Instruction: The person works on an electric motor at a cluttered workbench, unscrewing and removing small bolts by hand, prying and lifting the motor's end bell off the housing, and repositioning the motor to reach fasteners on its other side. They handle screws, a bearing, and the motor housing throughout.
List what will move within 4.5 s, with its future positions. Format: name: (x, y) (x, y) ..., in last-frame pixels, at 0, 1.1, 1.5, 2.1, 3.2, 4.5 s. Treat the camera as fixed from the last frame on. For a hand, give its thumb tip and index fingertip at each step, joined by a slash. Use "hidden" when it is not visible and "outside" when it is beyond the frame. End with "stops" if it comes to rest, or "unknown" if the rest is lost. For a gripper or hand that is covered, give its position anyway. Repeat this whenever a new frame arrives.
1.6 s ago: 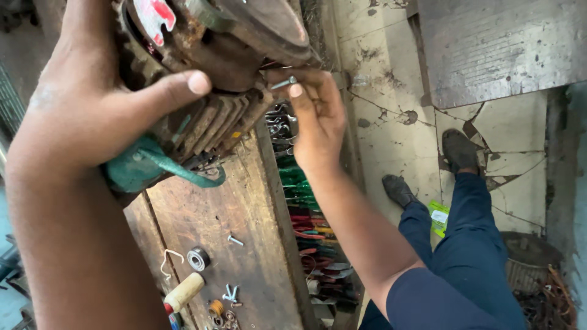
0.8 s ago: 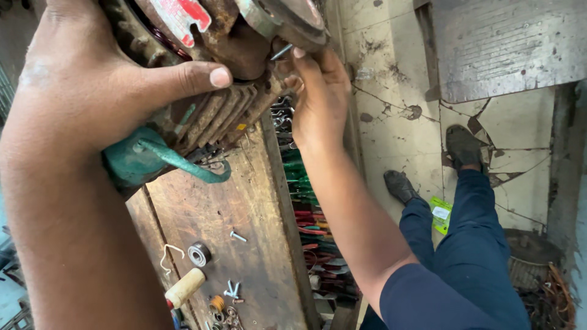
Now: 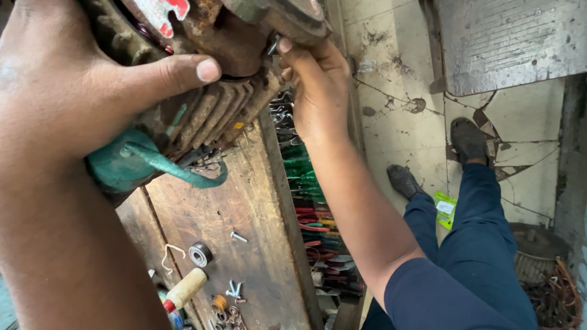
ribbed motor housing with teal capacitor: (183, 105) (188, 113) (188, 110) (186, 108) (179, 111) (156, 97)
rusty flanged end bell with red-white label: (229, 23) (233, 33) (232, 33) (236, 30) (225, 18) (212, 4)
small silver bolt: (273, 45) (275, 49) (275, 55) (275, 53) (278, 59) hidden
left hand: (181, 85)/outside (189, 95)/(154, 21) (201, 76)/(165, 12) (200, 83)/(158, 7) (201, 100)/outside (219, 75)/outside
right hand: (291, 51)/(292, 43) (291, 53)/(291, 38) (290, 58)/(289, 40) (285, 60)/(285, 44) (291, 60)/(281, 48) (299, 60)/(297, 42)

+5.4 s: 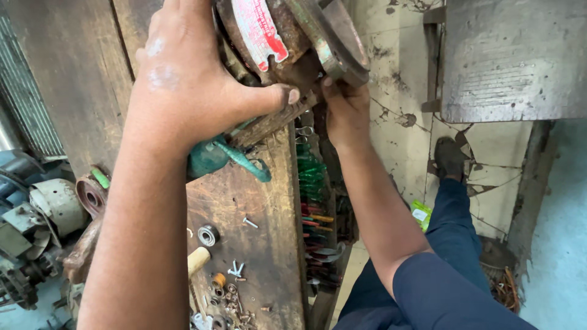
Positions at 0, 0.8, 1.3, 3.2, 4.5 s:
ribbed motor housing with teal capacitor: (225, 105) (223, 106) (225, 105) (250, 83) (236, 74)
rusty flanged end bell with red-white label: (289, 39) (295, 44) (306, 50) outside outside
left hand: (276, 91)/outside (282, 91)/outside (287, 95)/(244, 19) outside outside
right hand: (327, 80)/(329, 60) (331, 74)/(337, 59) (333, 75)/(332, 63) (345, 52)/(347, 37) outside

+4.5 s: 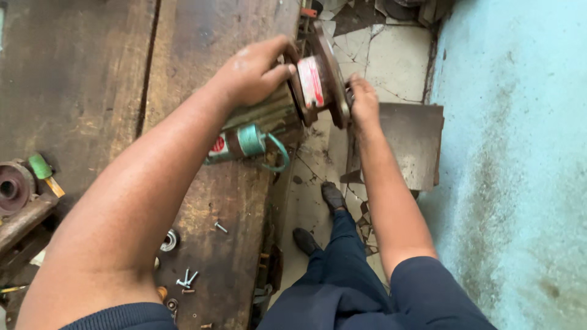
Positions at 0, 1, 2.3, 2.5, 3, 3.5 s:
ribbed motor housing with teal capacitor: (257, 110) (247, 114) (249, 114) (250, 113) (248, 115) (247, 119)
rusty flanged end bell with red-white label: (318, 82) (321, 100) (313, 95) (311, 96) (313, 91) (315, 90)
left hand: (292, 68)/(291, 55) (295, 74)/(289, 63) (304, 92)/(287, 64) (304, 100)/(287, 64) stops
right hand: (357, 71)/(346, 82) (337, 104)/(329, 106) (333, 100)/(324, 104) (332, 94)/(325, 104) (396, 37)/(381, 57) (358, 17)/(348, 49)

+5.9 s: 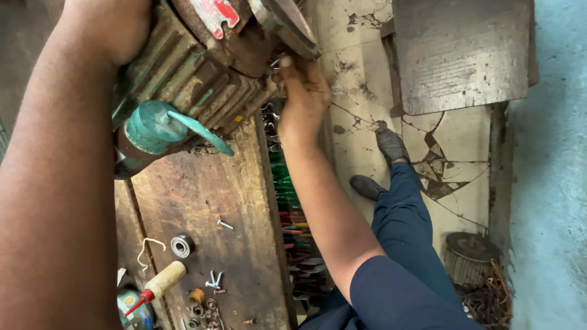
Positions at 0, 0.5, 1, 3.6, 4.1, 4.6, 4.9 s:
ribbed motor housing with teal capacitor: hidden hidden (167, 90) hidden hidden hidden (275, 94)
small silver bolt: (276, 62) (269, 64) (263, 72) hidden hidden hidden hidden
right hand: (285, 63)/(288, 53) (278, 66)/(280, 60) (274, 71)/(278, 61) (292, 61)/(302, 47) (331, 98)/(327, 108) (200, 304)/(194, 289) outside

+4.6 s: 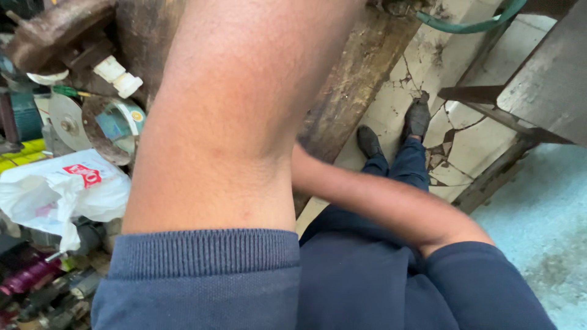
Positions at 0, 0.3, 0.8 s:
left hand: (191, 6)/(186, 1) (172, 14)/(167, 9) outside
right hand: (238, 159)/(232, 141) (236, 201)/(224, 188) (489, 68)/(489, 55)

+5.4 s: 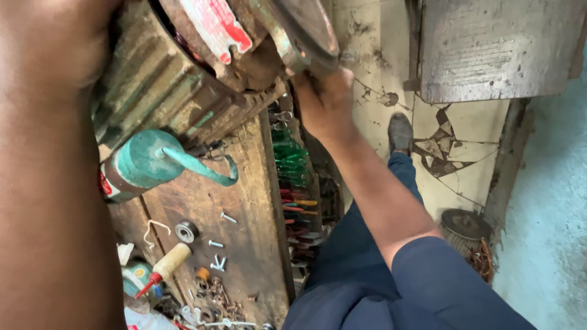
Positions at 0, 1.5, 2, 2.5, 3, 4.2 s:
ribbed motor housing with teal capacitor: (165, 96) hidden hidden (175, 75) (190, 70) (202, 66)
rusty flanged end bell with red-white label: (248, 37) hidden hidden (257, 6) outside outside
right hand: (299, 70)/(293, 63) (287, 53)/(293, 40) (295, 57)/(296, 48) (300, 54)/(300, 42) (311, 49)/(314, 40) (323, 48)/(326, 40)

